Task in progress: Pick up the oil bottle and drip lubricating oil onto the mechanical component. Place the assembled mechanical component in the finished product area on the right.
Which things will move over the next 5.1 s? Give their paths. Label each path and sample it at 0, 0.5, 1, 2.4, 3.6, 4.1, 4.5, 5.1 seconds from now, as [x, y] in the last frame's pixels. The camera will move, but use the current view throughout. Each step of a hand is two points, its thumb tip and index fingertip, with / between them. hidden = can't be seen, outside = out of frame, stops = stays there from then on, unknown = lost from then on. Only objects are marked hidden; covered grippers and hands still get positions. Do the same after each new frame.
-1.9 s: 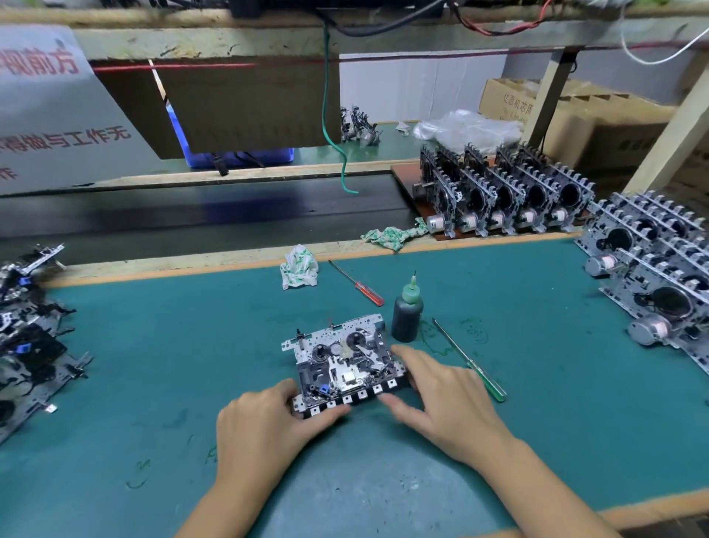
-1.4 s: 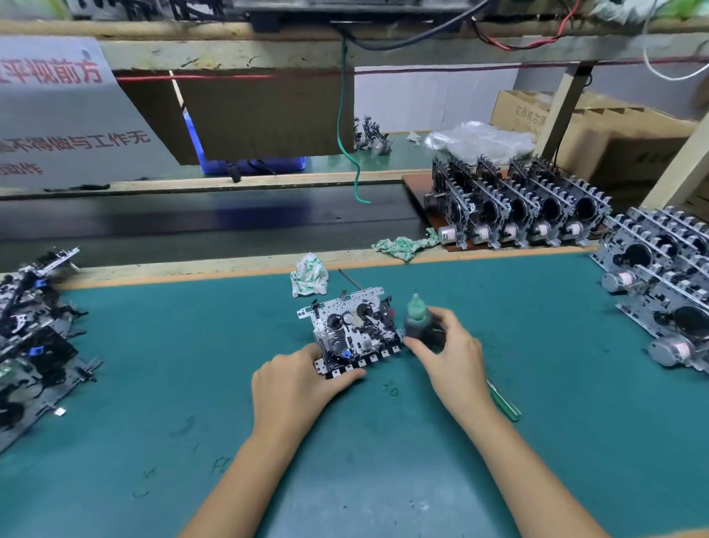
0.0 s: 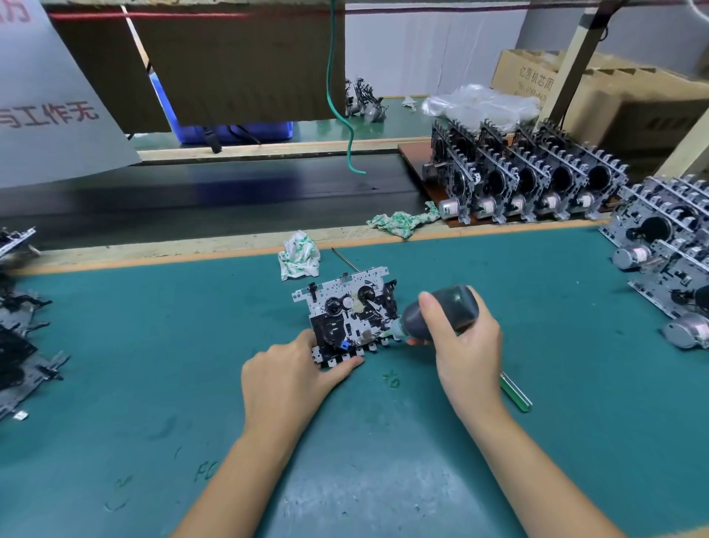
metal cassette mechanism with motor: [350, 316] [351, 315] [336, 319] [374, 359] [386, 382] [414, 382] [450, 352] [585, 234]
dark oil bottle with green nozzle: [438, 314] [441, 313] [450, 286] [430, 302] [363, 298] stops
left hand: [361, 355]/[318, 346] [363, 355]/[318, 345] [353, 359]/[321, 365] [359, 417]/[356, 298] [379, 384]/[377, 345] [431, 441]/[414, 387] [482, 412]/[461, 366] [520, 301]/[502, 271]
right hand: [422, 292]/[430, 312] [428, 294]/[437, 313] [437, 286]/[463, 279] [412, 310]/[432, 284] [398, 289]/[415, 269] [463, 364]/[465, 405] [504, 315]/[526, 363] [619, 188]/[636, 208]

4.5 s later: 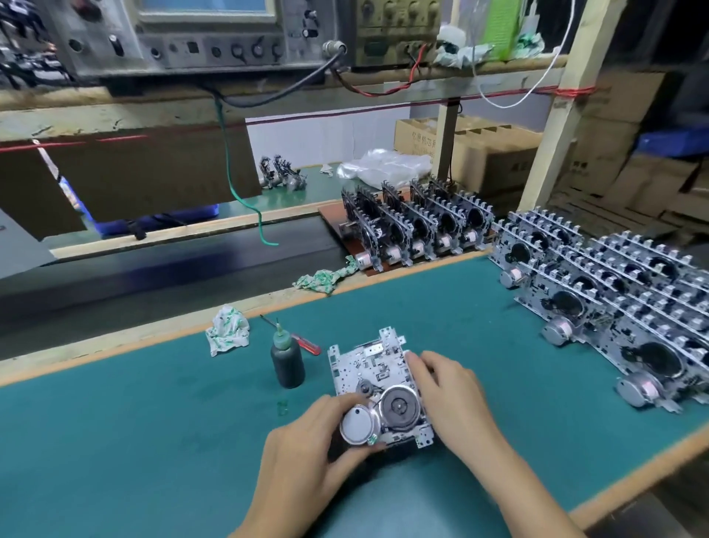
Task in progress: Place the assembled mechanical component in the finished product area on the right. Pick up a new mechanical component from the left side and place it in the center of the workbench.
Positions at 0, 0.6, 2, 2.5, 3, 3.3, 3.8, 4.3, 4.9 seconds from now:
metal cassette mechanism with motor: [379, 392] [475, 263] [506, 267] [502, 271] [494, 262] stops
metal cassette mechanism with motor: outside outside outside outside outside outside outside outside [264, 446]
left hand: [389, 443]/[370, 405] [427, 332]/[411, 308] [493, 259]/[490, 218] [490, 273]/[487, 225] [412, 331]/[411, 312] [181, 426]/[175, 417] outside outside [266, 535]/[257, 406]
right hand: [405, 349]/[429, 389] [476, 229]/[491, 242] [494, 222]/[500, 226] [492, 224]/[499, 222] [380, 306]/[398, 308] [150, 414]/[179, 414] outside outside [316, 472]/[303, 466]

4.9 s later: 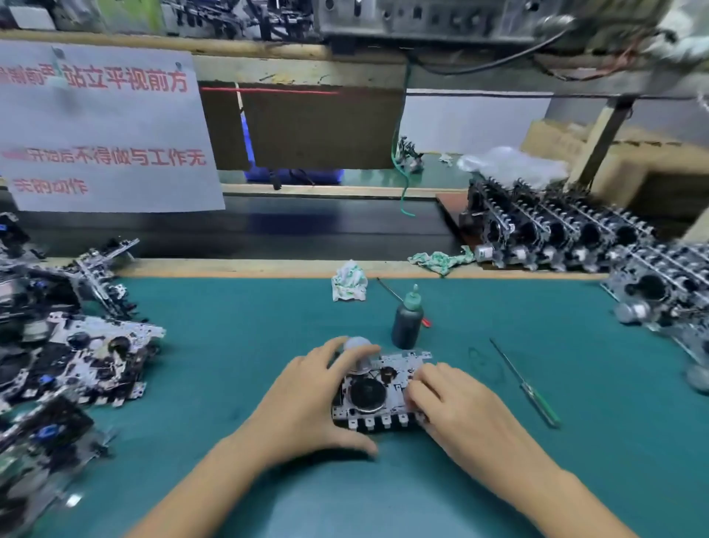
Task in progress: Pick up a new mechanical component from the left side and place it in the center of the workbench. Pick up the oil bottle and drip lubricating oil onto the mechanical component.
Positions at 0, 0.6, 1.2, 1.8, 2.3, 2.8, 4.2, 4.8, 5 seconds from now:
metal cassette mechanism with motor: [382, 389] [407, 384] [433, 383] [439, 387] [416, 357] [379, 348] [376, 350] [418, 383] [416, 384]
dark oil bottle with green nozzle: [408, 322] [408, 322] [408, 322] [409, 321] [484, 289] [473, 311] [449, 330] [448, 323] [452, 320]
left hand: [386, 461]/[389, 352] [390, 440]/[395, 337] [402, 456]/[396, 338] [420, 359]/[402, 337] [383, 328]/[400, 319] [386, 345]/[388, 335] [367, 333]/[379, 321] [412, 355]/[394, 335] [386, 315]/[371, 350]
right hand: [424, 429]/[421, 418] [447, 339]/[451, 350] [453, 336]/[452, 338] [409, 332]/[417, 301] [486, 280]/[484, 269] [478, 292]/[454, 297] [425, 313]/[434, 316] [426, 325]/[452, 308] [441, 320]/[460, 310]

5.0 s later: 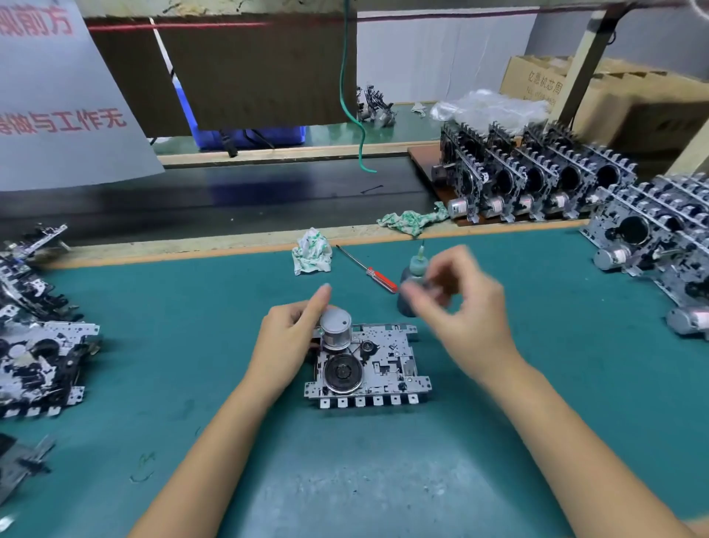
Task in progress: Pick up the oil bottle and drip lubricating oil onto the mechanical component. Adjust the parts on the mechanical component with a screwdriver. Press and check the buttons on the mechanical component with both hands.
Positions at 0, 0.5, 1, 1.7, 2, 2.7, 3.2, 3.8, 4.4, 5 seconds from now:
metal cassette mechanism with motor: [367, 364] [359, 367] [381, 363] [350, 353] [353, 358] [359, 356] [361, 357] [354, 357] [390, 377] [387, 373]
green-handled screwdriver: [505, 346] [505, 346] [505, 346] [466, 363] [454, 388] [465, 395] [472, 399] [477, 379] [483, 358] [483, 358]
left hand: [339, 287]/[332, 325] [346, 297]/[329, 328] [313, 298]/[378, 349] [299, 306]/[378, 326] [315, 310]/[384, 332] [323, 306]/[386, 332] [330, 304]/[389, 333] [302, 290]/[390, 332] [322, 312]/[340, 359] [383, 421]/[322, 431]
right hand: [396, 288]/[420, 274] [375, 425]/[373, 332] [404, 388]/[343, 376] [420, 338]/[428, 347] [384, 353]/[404, 394] [385, 356]/[436, 388] [386, 358]/[447, 390] [438, 315]/[438, 328] [423, 414]/[466, 402] [414, 422]/[456, 406]

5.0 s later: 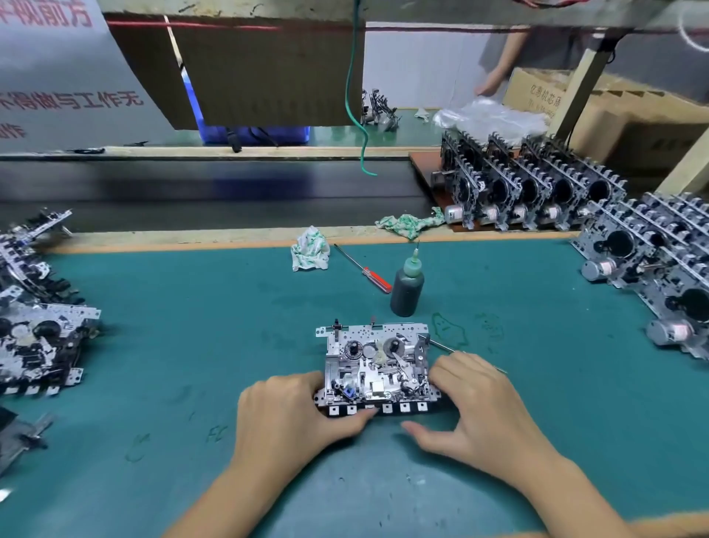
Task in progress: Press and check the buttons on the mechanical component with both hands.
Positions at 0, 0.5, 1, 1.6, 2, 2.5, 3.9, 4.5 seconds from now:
metal cassette mechanism with motor: [377, 368] [382, 373] [379, 371] [377, 372] [378, 378] [375, 375] [389, 379] [385, 381]
left hand: [371, 412]/[312, 420] [370, 440]/[318, 424] [352, 412]/[304, 417] [375, 436]/[311, 419] [373, 432]/[310, 426] [365, 423]/[303, 425] [384, 358]/[397, 324] [384, 354]/[400, 330]
right hand: [400, 416]/[441, 402] [399, 409]/[447, 405] [399, 433]/[448, 413] [400, 411]/[445, 411] [396, 423]/[443, 417] [395, 430]/[442, 418] [386, 390]/[391, 347] [387, 389]/[392, 351]

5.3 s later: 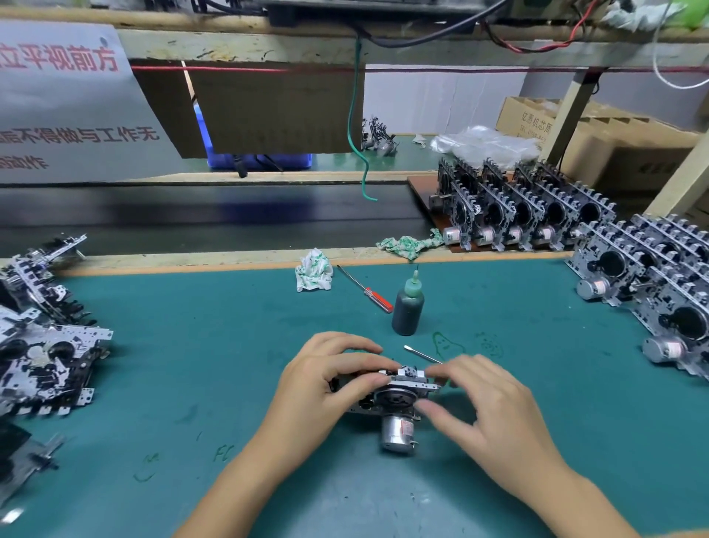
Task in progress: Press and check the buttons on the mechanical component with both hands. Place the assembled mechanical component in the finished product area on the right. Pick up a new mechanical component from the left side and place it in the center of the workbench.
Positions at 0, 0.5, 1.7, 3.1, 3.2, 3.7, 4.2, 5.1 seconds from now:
metal cassette mechanism with motor: [388, 399] [378, 396] outside hidden hidden [665, 325] stops
metal cassette mechanism with motor: [22, 460] [22, 460] hidden outside [92, 430] [370, 387] [375, 402] [387, 385]
left hand: [394, 375]/[405, 351] [369, 369]/[356, 369] outside outside [81, 461]/[77, 426] [363, 414]/[371, 399] [367, 469]/[350, 347] [377, 446]/[375, 327]
right hand: [418, 396]/[423, 385] [385, 367]/[397, 366] outside [44, 396]/[7, 401] [140, 374]/[115, 377] [415, 399]/[409, 405] [456, 382]/[455, 378] [405, 309]/[430, 275]

